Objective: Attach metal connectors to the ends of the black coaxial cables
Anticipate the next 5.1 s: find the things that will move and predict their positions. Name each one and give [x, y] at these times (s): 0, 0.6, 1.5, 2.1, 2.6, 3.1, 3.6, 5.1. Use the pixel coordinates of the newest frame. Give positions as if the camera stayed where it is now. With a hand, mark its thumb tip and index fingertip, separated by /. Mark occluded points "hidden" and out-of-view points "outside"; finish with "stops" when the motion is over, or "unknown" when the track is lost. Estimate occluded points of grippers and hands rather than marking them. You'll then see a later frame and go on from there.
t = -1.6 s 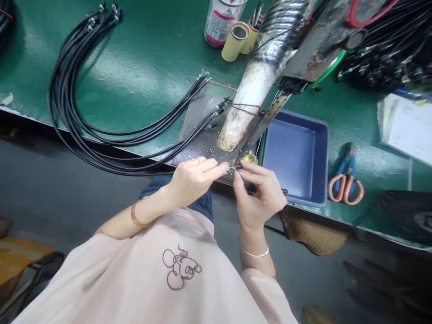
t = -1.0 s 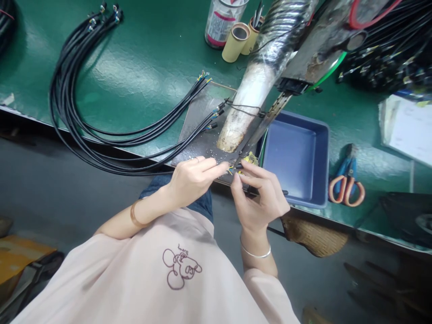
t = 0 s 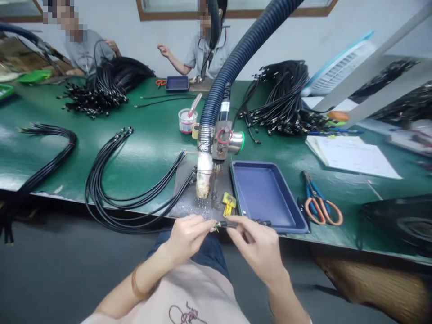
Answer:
black coaxial cable: [90, 212] [86, 212] [95, 208] [95, 209] [94, 212] [98, 224] [111, 226] [96, 207]
small black metal connector: [223, 224] [218, 233] [218, 220] [221, 222] [221, 222] [215, 229] [228, 222] [217, 213]
left hand: [210, 226]/[216, 225] [206, 232]/[214, 231] [211, 222]/[215, 220] [210, 223]/[215, 218] [209, 224]/[214, 222] [216, 230]/[220, 226] [218, 228]/[220, 227] [212, 215]/[213, 217]
right hand: [230, 222]/[227, 222] [219, 228]/[221, 244] [219, 219]/[220, 224] [223, 220]/[221, 224] [222, 220]/[221, 221] [218, 229]/[219, 230] [223, 228]/[224, 218] [221, 219]/[220, 226]

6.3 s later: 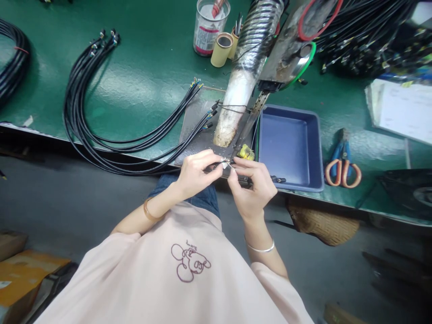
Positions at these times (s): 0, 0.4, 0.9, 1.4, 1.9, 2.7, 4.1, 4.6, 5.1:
thin silver solder wire: [259, 133] [259, 132] [260, 132] [260, 133] [259, 132] [260, 132] [287, 141] [279, 135] [282, 133]
left hand: [222, 163]/[224, 166] [223, 162]/[225, 165] [224, 162]/[226, 164] [223, 164]/[224, 167] [223, 164]/[224, 168] [225, 163]/[223, 167] [171, 131]/[173, 129] [158, 101]/[157, 94] [122, 58]/[116, 76]
right hand: [231, 169]/[232, 174] [234, 167]/[235, 172] [233, 168]/[234, 174] [232, 169]/[233, 175] [232, 167]/[232, 171] [233, 166]/[233, 170] [282, 187]/[284, 187] [273, 180]/[278, 180] [273, 177]/[281, 177]

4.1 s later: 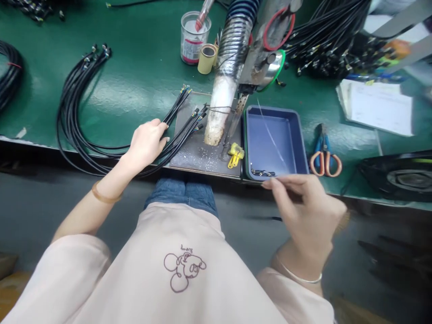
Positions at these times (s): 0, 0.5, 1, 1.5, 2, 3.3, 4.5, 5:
black coaxial cable: hidden hidden [104, 130] [105, 148] [100, 149] [100, 147] [99, 152] [99, 152]
small black metal connector: hidden hidden [266, 169] [274, 166] [266, 168] [224, 170] [239, 166] [228, 164]
thin silver solder wire: [270, 137] [264, 133] [266, 130] [268, 130] [249, 144] [245, 134] stops
left hand: [165, 135]/[167, 133] [151, 108]/[149, 102] [116, 71]/[110, 87] [232, 197]/[230, 194] [220, 180]/[225, 177] [224, 186]/[224, 186] [224, 174]/[215, 173] [222, 169]/[219, 172]
right hand: [271, 179]/[272, 179] [262, 174]/[268, 175] [262, 170]/[271, 171] [268, 163]/[277, 168] [264, 169]/[267, 174] [230, 170]/[227, 172] [239, 172]/[235, 170] [230, 168]/[232, 173]

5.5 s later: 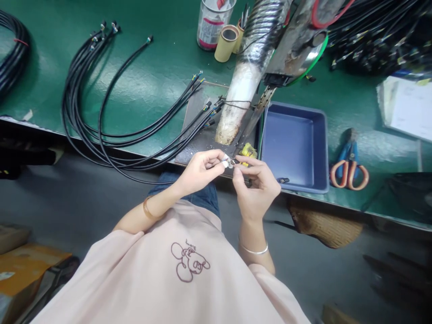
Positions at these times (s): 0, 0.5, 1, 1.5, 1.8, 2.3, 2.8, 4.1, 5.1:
small black metal connector: [236, 162] [236, 158] [236, 163] [235, 170] [232, 169] [234, 171] [231, 169] [231, 169] [237, 158]
left hand: [230, 166]/[225, 168] [230, 162]/[226, 164] [231, 167]/[226, 170] [228, 180]/[223, 176] [231, 179]/[222, 175] [237, 178]/[224, 173] [235, 177]/[222, 172] [234, 173]/[219, 168] [239, 158]/[225, 160]

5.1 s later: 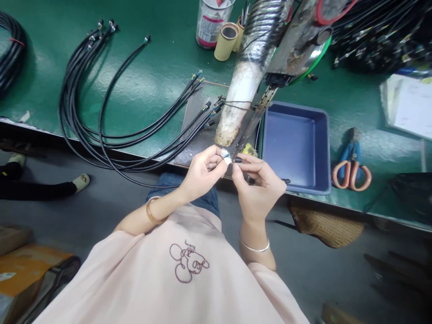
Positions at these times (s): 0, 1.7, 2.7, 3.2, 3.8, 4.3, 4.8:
black coaxial cable: [101, 140] [97, 144] [87, 150] [86, 150] [91, 139] [95, 133] [94, 134]
small black metal connector: [237, 159] [235, 169] [235, 187] [237, 209] [233, 176] [230, 171] [229, 178]
thin silver solder wire: [263, 133] [263, 135] [293, 106] [310, 89] [282, 144] [287, 140] [285, 142]
left hand: [240, 160]/[225, 162] [233, 174]/[224, 172] [236, 191]/[221, 186] [227, 208]/[225, 211] [233, 177]/[219, 177] [236, 172]/[217, 179] [236, 179]/[216, 183]
right hand: [234, 164]/[234, 169] [234, 171]/[238, 177] unknown

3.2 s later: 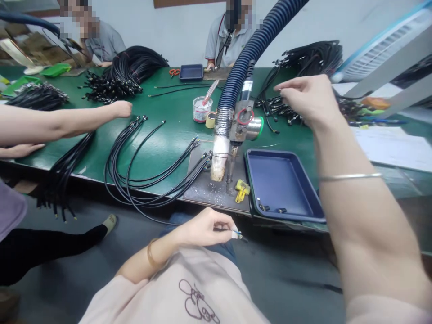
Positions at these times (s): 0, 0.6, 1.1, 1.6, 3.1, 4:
black coaxial cable: [128, 187] [134, 179] [138, 176] stops
small black metal connector: [243, 238] [233, 206] [230, 202] [230, 208] [234, 192] [233, 193]
thin silver solder wire: [269, 145] [260, 178] [264, 176] [263, 177] [262, 173] [260, 174]
left hand: [234, 238]/[234, 242] [233, 206]/[222, 208] [231, 200]/[221, 210] [234, 206]/[221, 214] [231, 193]/[227, 196] [230, 195]/[226, 199]
right hand: [308, 83]/[292, 113] [247, 216]/[249, 223] [233, 204]/[235, 209] [230, 208]/[231, 216] [234, 197]/[235, 201] [233, 201]/[233, 206]

